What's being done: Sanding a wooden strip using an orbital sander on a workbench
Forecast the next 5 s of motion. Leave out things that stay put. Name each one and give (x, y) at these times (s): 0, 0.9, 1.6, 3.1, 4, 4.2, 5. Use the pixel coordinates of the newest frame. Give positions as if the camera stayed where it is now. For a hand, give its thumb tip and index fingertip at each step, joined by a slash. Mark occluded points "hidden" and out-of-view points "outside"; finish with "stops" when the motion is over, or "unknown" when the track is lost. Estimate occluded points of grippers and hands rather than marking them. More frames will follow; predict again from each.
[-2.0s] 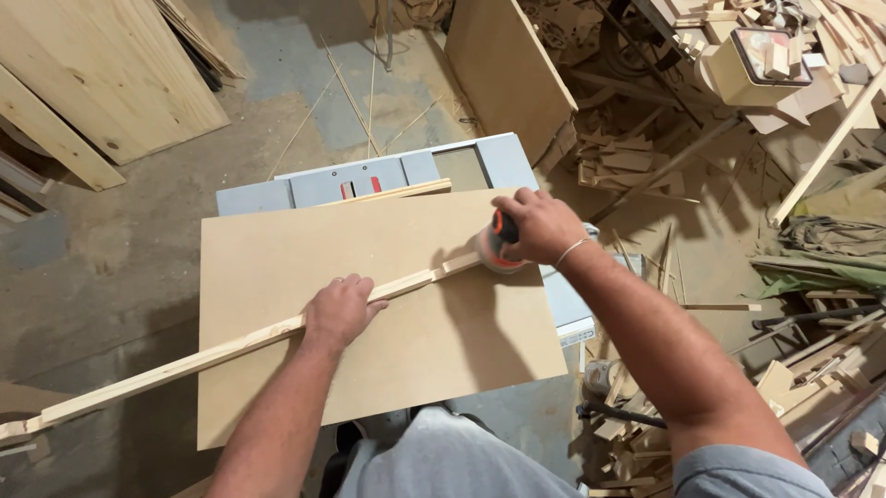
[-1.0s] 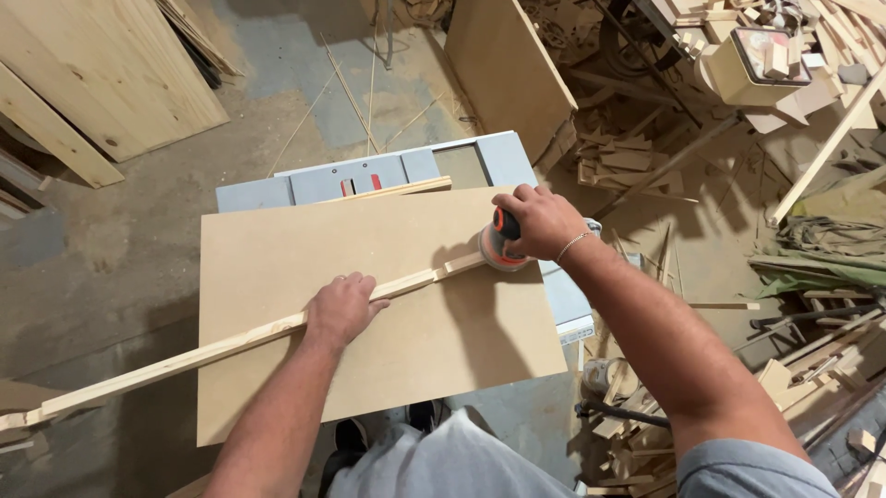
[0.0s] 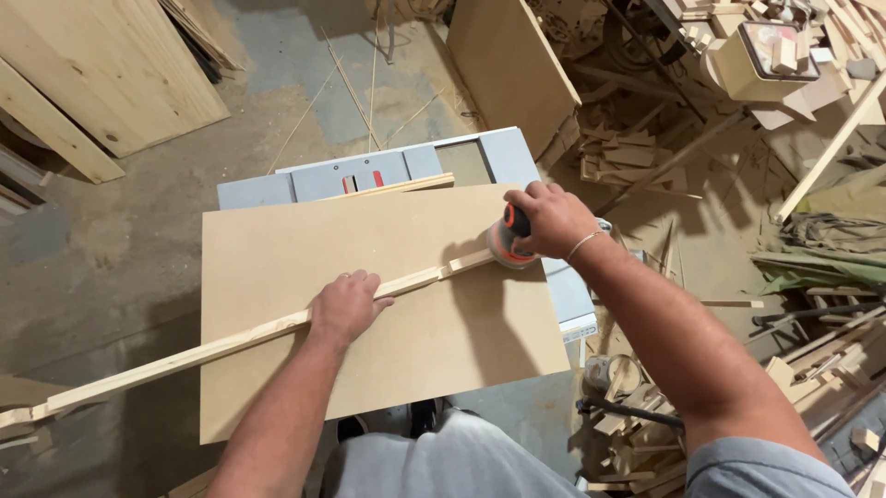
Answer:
orange and gray orbital sander: (514, 237) (472, 245) (560, 229) (541, 221) (527, 225) (505, 231) (438, 264)
long notched wooden strip: (252, 336) (255, 332) (255, 334) (224, 333) stops
left hand: (390, 305)/(368, 294) (388, 304)/(366, 293) (389, 306)/(367, 296) (363, 302)/(342, 295) (357, 303)/(337, 293) (357, 302)/(337, 294) (344, 297)/(340, 292)
right hand: (517, 246)/(510, 200) (467, 252)/(478, 205) (557, 228)/(577, 188) (539, 209)/(562, 181) (527, 219)/(550, 184) (502, 230)/(526, 190) (434, 272)/(443, 222)

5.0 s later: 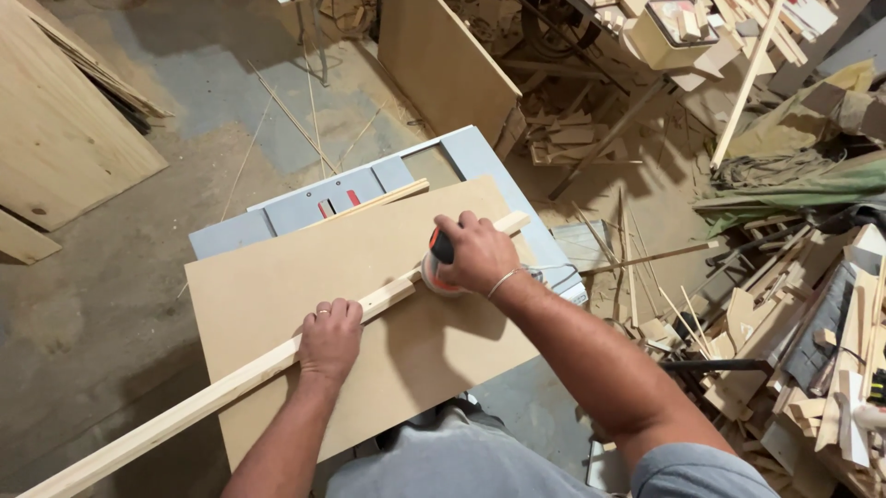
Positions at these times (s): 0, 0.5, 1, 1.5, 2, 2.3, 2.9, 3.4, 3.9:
orange and gray orbital sander: (444, 263) (522, 215) (487, 241) (434, 265) (498, 233) (534, 220) (468, 248) (426, 266) (483, 233)
long notched wooden strip: (241, 382) (239, 380) (234, 373) (230, 369) (228, 372) (226, 370) (223, 371) (221, 375) (223, 379)
left hand: (354, 316)/(349, 312) (357, 317)/(349, 312) (354, 317)/(348, 314) (359, 319)/(337, 318) (366, 320)/(336, 319) (366, 320)/(334, 319) (374, 324)/(328, 328) stops
right hand: (442, 271)/(440, 223) (518, 205)/(530, 170) (477, 234)/(485, 193) (434, 276)/(429, 229) (495, 235)/(504, 189) (533, 213)/(541, 175) (465, 254)/(468, 207) (425, 277)/(419, 228) (481, 241)/(489, 192)

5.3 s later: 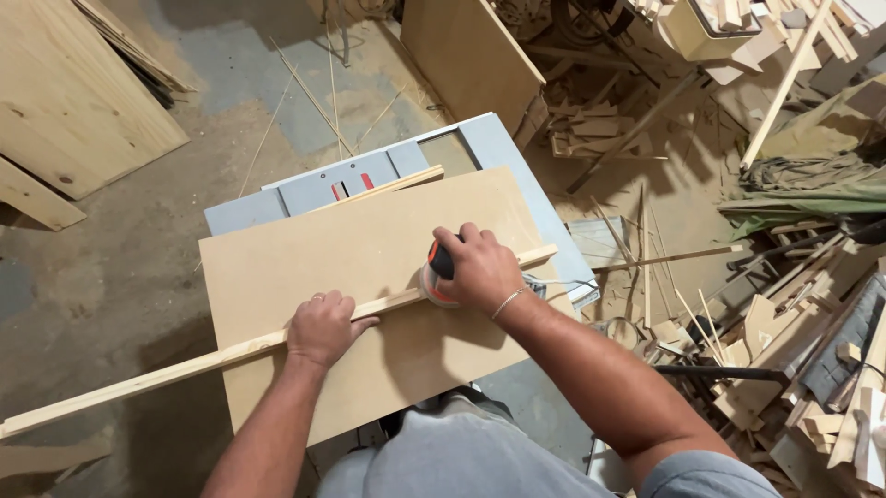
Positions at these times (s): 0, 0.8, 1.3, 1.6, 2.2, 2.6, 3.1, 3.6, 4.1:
orange and gray orbital sander: (443, 273) (560, 232) (551, 226) (524, 230) (454, 259) (463, 256) (545, 225) (547, 220) (527, 227)
right hand: (443, 285)/(440, 236) (563, 231)/(575, 189) (552, 221)/(564, 181) (523, 229)/(531, 187) (453, 266)/(450, 218) (463, 262)/(462, 213) (543, 222)/(555, 181) (548, 215)/(558, 175) (525, 224)/(532, 183)

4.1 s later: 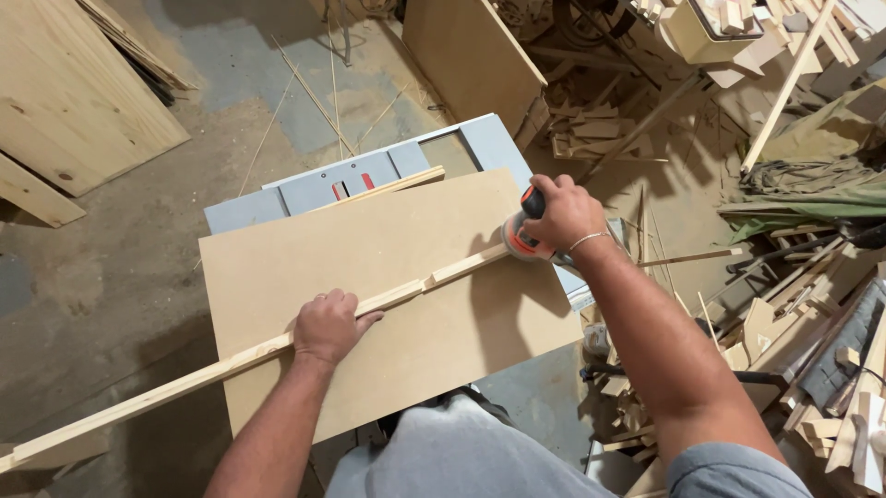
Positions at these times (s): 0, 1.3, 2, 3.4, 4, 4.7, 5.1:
orange and gray orbital sander: (527, 228) (510, 240) (505, 247) (529, 230) (475, 248) (510, 233) (540, 228)
long notched wooden strip: (235, 362) (233, 361) (230, 355) (225, 354) (227, 352) (229, 342) (234, 344)
left hand: (378, 314)/(348, 313) (376, 316)/(346, 313) (376, 316)/(343, 312) (375, 316)/(332, 317) (373, 312)/(345, 301) (237, 359)/(194, 326) (148, 395)/(121, 357)
right hand: (526, 225)/(533, 184) (510, 243)/(518, 196) (498, 249)/(504, 202) (528, 234)/(545, 190) (471, 256)/(478, 208) (511, 235)/(518, 193) (542, 230)/(549, 193)

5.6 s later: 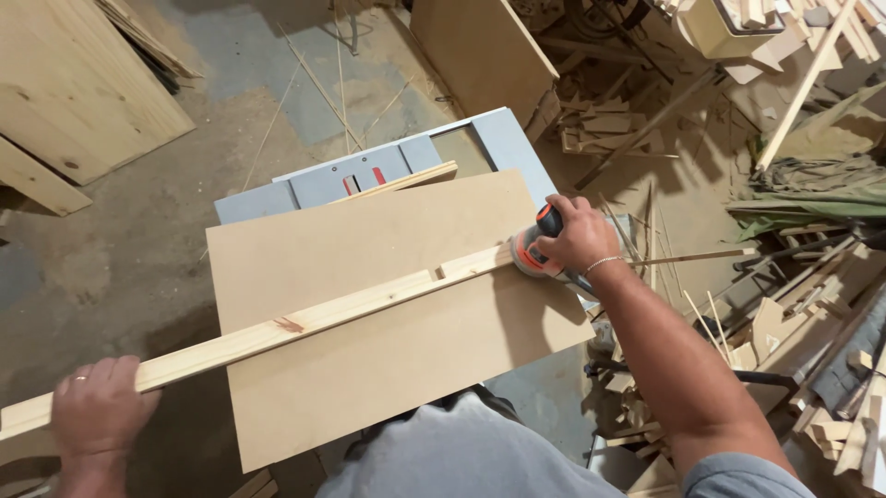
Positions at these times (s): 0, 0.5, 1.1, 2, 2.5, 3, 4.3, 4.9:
orange and gray orbital sander: (540, 243) (483, 256) (360, 307) (390, 254) (356, 289) (303, 341) (341, 318) (319, 331)
long notched wooden strip: (238, 346) (268, 347) (264, 354) (272, 364) (295, 357) (309, 352) (319, 340) (300, 351)
left hand: (135, 379)/(130, 382) (182, 395)/(162, 395) (218, 406)/(189, 417) (159, 479)/(124, 493) (202, 462)/(164, 466) (220, 447)/(190, 448) (221, 428)/(191, 434) (220, 422)/(185, 445)
right hand: (542, 245)/(549, 202) (484, 269)/(488, 220) (350, 329)/(342, 281) (389, 264)/(386, 211) (358, 305)/(346, 250) (305, 367)/(279, 317) (341, 338)/(330, 282) (299, 344)/(299, 305)

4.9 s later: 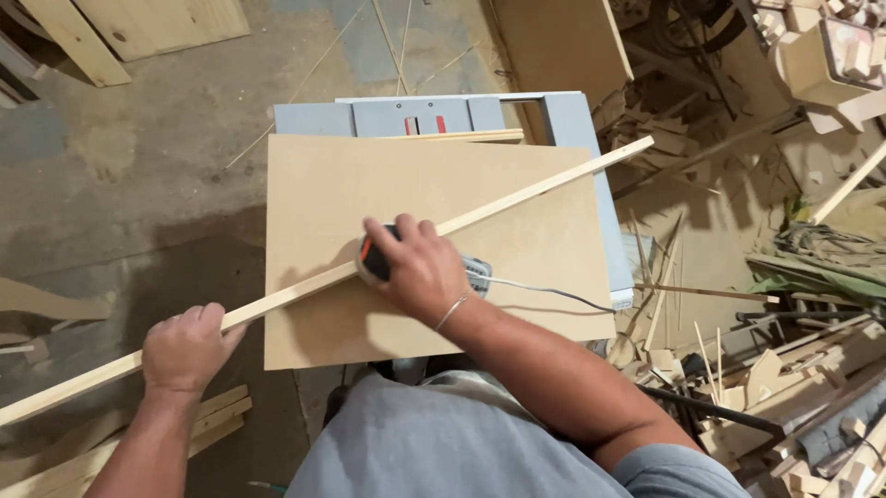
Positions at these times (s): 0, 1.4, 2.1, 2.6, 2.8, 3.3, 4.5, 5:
orange and gray orbital sander: (382, 256) (651, 154) (455, 221) (470, 236) (487, 229) (482, 220) (274, 310) (394, 250)
long notched wooden strip: (332, 277) (388, 263) (466, 233) (444, 244) (439, 243) (474, 224) (479, 214) (484, 215)
left hand: (243, 323)/(209, 335) (148, 353)/(116, 354) (239, 311)/(226, 310) (111, 371)/(82, 352) (133, 346)/(100, 319) (213, 337)/(210, 342) (255, 341)/(243, 344) (253, 338)/(249, 344)
right hand: (360, 263)/(370, 225) (662, 135)/(687, 114) (454, 234)/(465, 178) (466, 247)/(482, 192) (485, 235)/(503, 182) (483, 226)/(500, 174) (268, 334)/(246, 281) (394, 267)/(397, 206)

